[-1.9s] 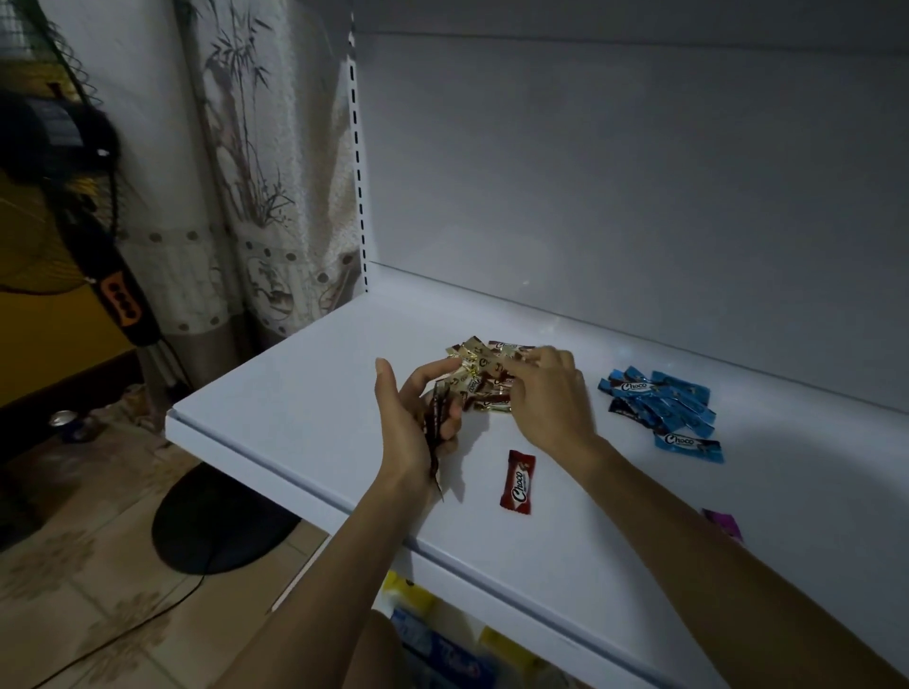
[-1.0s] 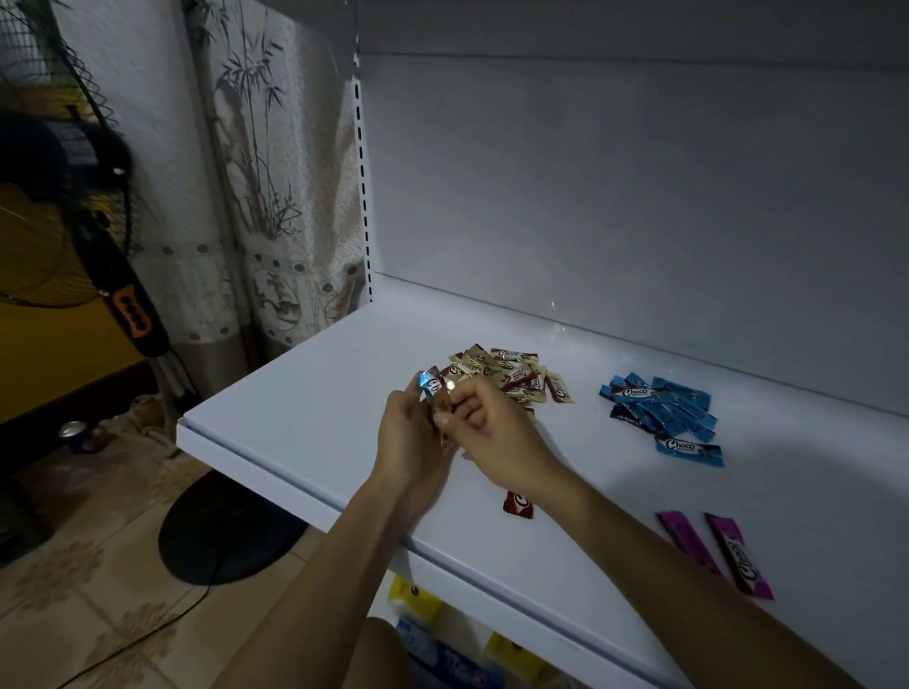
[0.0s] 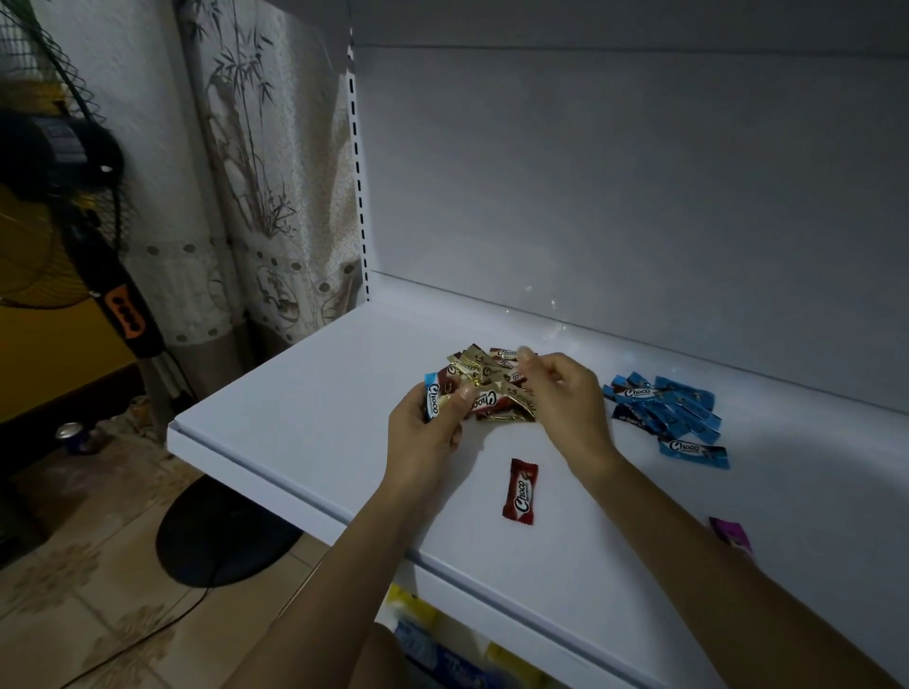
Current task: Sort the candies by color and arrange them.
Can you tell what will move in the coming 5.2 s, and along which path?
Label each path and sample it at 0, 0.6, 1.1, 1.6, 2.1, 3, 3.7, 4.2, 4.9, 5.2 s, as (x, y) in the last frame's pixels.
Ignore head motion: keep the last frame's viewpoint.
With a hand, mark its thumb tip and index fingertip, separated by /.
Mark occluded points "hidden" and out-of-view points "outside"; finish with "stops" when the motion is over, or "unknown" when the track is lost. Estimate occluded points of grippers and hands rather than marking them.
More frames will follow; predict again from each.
gold candy: (521, 367) (544, 350) hidden hidden hidden hidden hidden hidden hidden hidden
gold candy: (486, 399) (483, 396) (497, 393) (547, 360) hidden hidden hidden hidden hidden hidden
blue candy: (432, 395) (452, 396) (465, 401) (449, 393) (469, 393) (695, 428) hidden hidden hidden hidden
left hand: (470, 388)/(474, 386) (482, 394)/(478, 364) (490, 404)/(494, 378) (469, 385)/(478, 389) (475, 389)/(497, 382) (599, 489)/(572, 422) outside outside outside outside
right hand: (521, 352)/(517, 371) (564, 365)/(563, 355) (506, 392)/(497, 392) (565, 366)/(558, 363) (521, 392)/(519, 369) (701, 414)/(726, 430) outside outside outside outside

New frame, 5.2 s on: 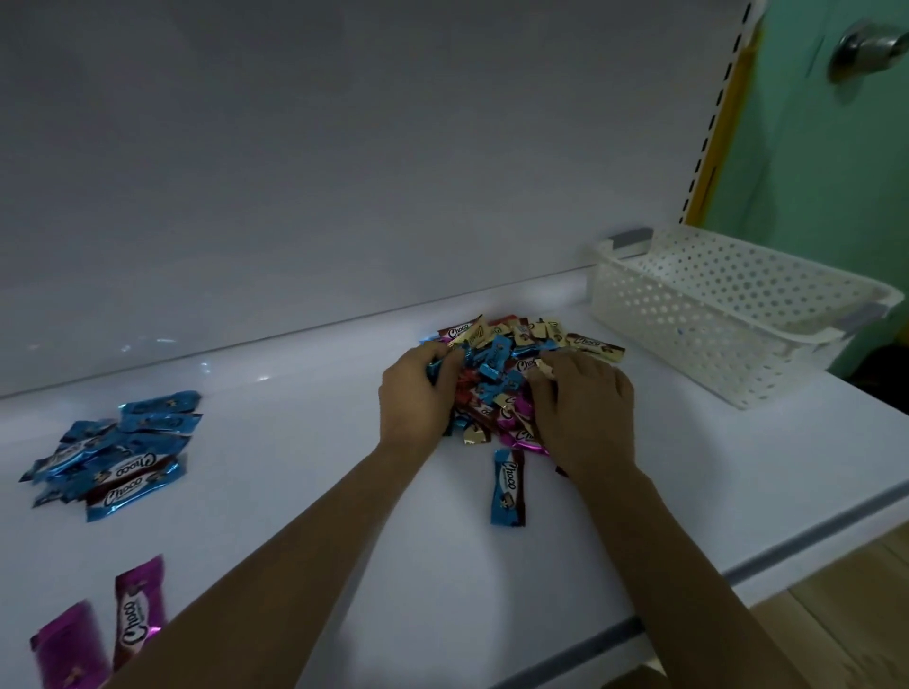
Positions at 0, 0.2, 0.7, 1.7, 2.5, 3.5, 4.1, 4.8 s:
handful of mixed candies: (443, 369) (433, 358) (334, 358) outside outside outside outside outside
gold candy: hidden (458, 327) (356, 306) outside hidden hidden hidden hidden
blue candy: hidden hidden hidden hidden outside (56, 466) hidden hidden
left hand: (457, 346)/(460, 359) (443, 339)/(450, 362) (328, 331)/(347, 338) outside outside outside outside outside
right hand: (539, 369)/(543, 364) (512, 374)/(515, 378) (479, 351)/(493, 364) outside outside (95, 477)/(97, 469) outside outside

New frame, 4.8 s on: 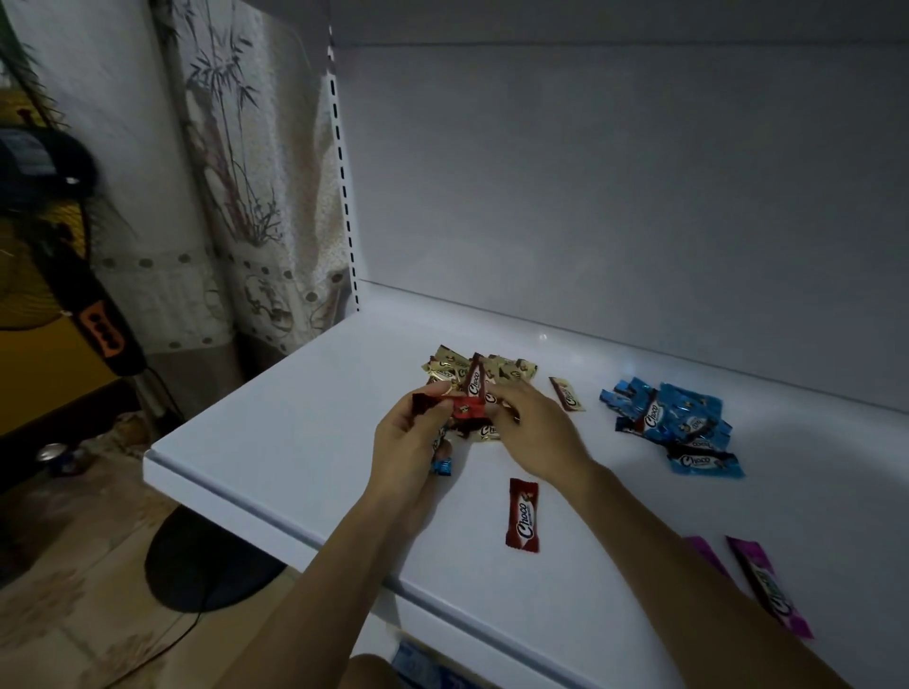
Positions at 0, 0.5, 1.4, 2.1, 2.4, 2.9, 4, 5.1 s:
handful of mixed candies: (442, 440) (448, 444) (438, 452) (480, 422) (562, 430) (659, 463) (716, 433) hidden
red candy: (457, 408) (491, 411) (522, 505) stops
blue candy: hidden hidden hidden (545, 455) (613, 453) (725, 404) hidden hidden
left hand: (445, 403)/(458, 389) (460, 400)/(461, 387) (442, 442)/(450, 399) (498, 420)/(486, 375) (571, 412)/(591, 393) (675, 448)/(680, 472) (648, 457)/(665, 457) outside/(904, 497)
right hand: (487, 404)/(486, 382) (507, 423)/(506, 427) (526, 529)/(526, 486) (583, 469)/(574, 450) (654, 463)/(633, 438) (759, 411)/(749, 393) (729, 406)/(744, 426) outside

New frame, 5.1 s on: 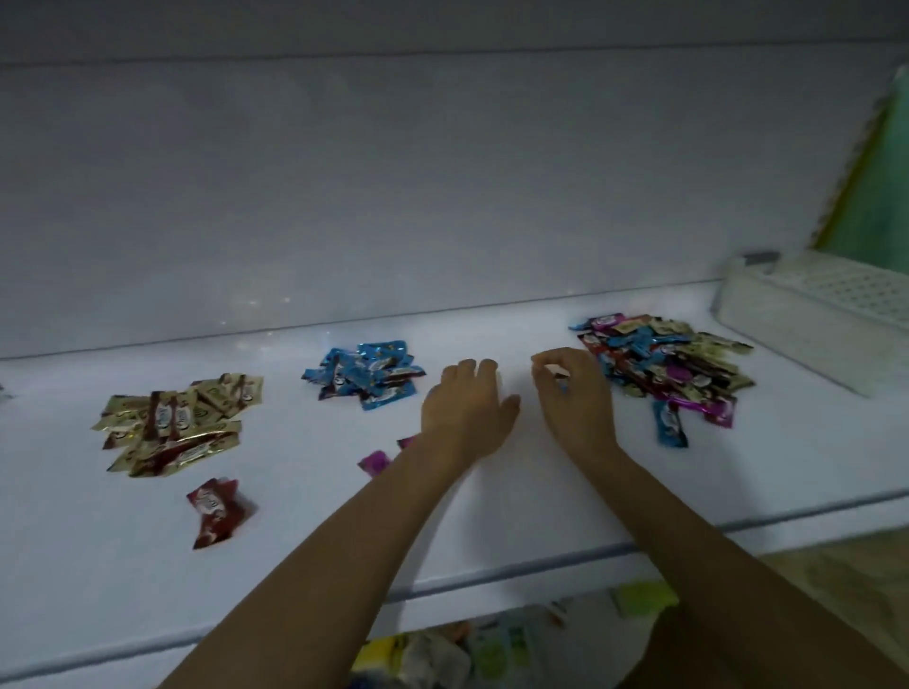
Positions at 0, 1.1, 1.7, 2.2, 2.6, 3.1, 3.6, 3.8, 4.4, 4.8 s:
handful of mixed candies: hidden (641, 369) (591, 326) (594, 318) (554, 319) (334, 348) (281, 398) (282, 403) (322, 406) (309, 411)
red candy: hidden hidden hidden (499, 366) (499, 366) (499, 366) (499, 366) (499, 366) (518, 369) (506, 367)
blue candy: hidden hidden hidden (609, 288) (560, 286) (339, 302) (330, 319) (359, 333) hidden hidden
magenta candy: hidden hidden (597, 316) (598, 303) (557, 317) (327, 344) (263, 397) (263, 400) (302, 392) (299, 392)
left hand: (516, 390)/(491, 359) (660, 373)/(651, 343) (607, 328)/(596, 320) (606, 315)/(601, 303) (575, 315)/(561, 308) (353, 340)/(343, 330) (277, 385)/(265, 387) (275, 384)/(263, 386) (312, 386)/(300, 379) (307, 385)/(295, 378)
right hand: (539, 368)/(535, 361) (680, 357)/(684, 346) (669, 357)/(675, 349) (640, 284)/(591, 296) (569, 303)/(549, 304) (341, 318)/(327, 326) (333, 324)/(323, 332) (375, 346)/(362, 352) (456, 343)/(462, 341) (321, 411)/(340, 396)

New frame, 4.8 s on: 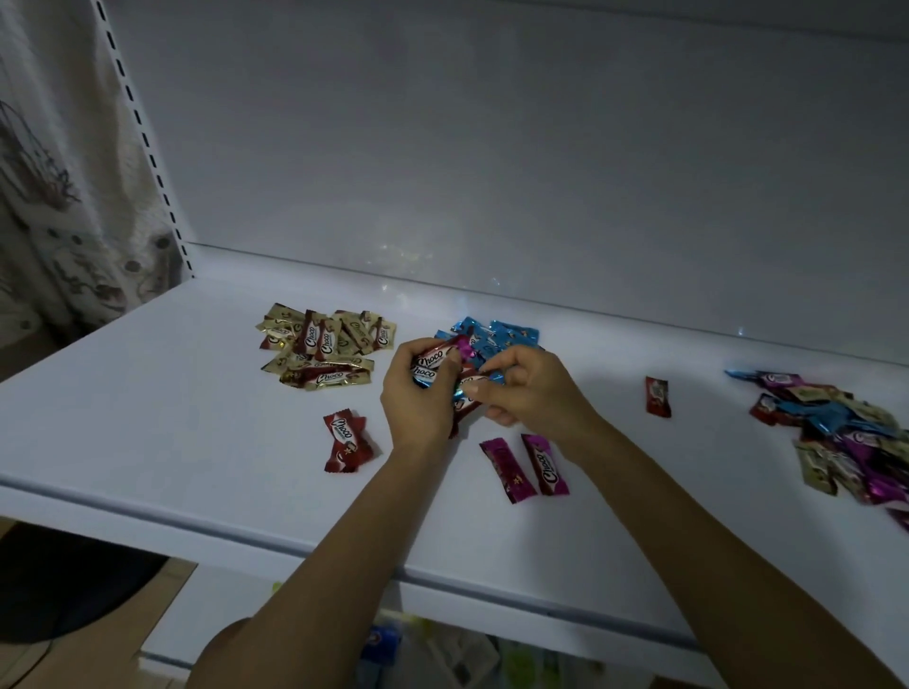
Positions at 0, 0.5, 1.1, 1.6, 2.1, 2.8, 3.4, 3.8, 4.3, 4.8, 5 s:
handful of mixed candies: (446, 376) (441, 367) (446, 367) (456, 392) (475, 421) (458, 405) (439, 420) (342, 392) (290, 413) (292, 416) (266, 404)
blue candy: (480, 385) (476, 349) (507, 336) hidden hidden hidden hidden hidden hidden hidden hidden
magenta candy: (445, 355) (426, 348) (437, 350) (502, 340) (521, 441) stops
red candy: hidden hidden hidden hidden (490, 398) (467, 317) (436, 306) (438, 330) (365, 446) stops
blue candy: hidden hidden hidden hidden hidden hidden (440, 372) (370, 324) (337, 365) (486, 332) (483, 338)
magenta candy: hidden hidden hidden hidden hidden (448, 454) (434, 468) (323, 441) (259, 476) (270, 470) (259, 444)
left hand: (452, 350)/(441, 340) (431, 343)/(426, 341) (443, 345)/(433, 335) (455, 356)/(435, 340) (480, 382)/(474, 357) (438, 354)/(468, 362) (440, 350)/(461, 378) (354, 333)/(358, 331) (317, 375)/(323, 356) (285, 353)/(317, 374) (255, 347)/(286, 355)
right hand: (462, 382)/(480, 372) (472, 344)/(489, 339) (515, 318)/(543, 305) (530, 348)/(524, 347) (521, 368)/(529, 388) (480, 314)/(482, 316) (451, 305)/(451, 308) (458, 320)/(453, 325) (377, 345)/(367, 372) (486, 343)/(474, 343) (496, 329)/(503, 326)

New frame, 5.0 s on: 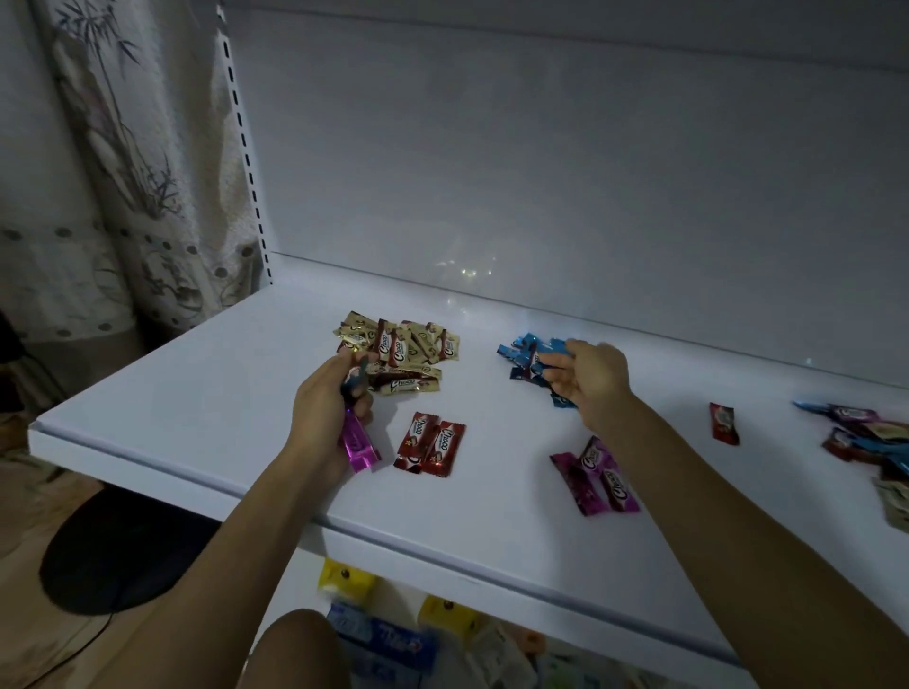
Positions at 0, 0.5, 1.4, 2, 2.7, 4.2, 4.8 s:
handful of mixed candies: (355, 405) (417, 368) (591, 444) (516, 457) (601, 337) hidden hidden
magenta candy: (358, 440) (449, 379) (565, 456) stops
left hand: (348, 351)/(375, 360) (418, 326)/(430, 321) (594, 428)/(600, 443) (493, 380)/(539, 383) (636, 487)/(624, 440) outside outside
right hand: (565, 347)/(570, 344) (440, 382)/(448, 384) (612, 417)/(611, 437) (601, 358)/(607, 341) (614, 334)/(606, 334) outside outside

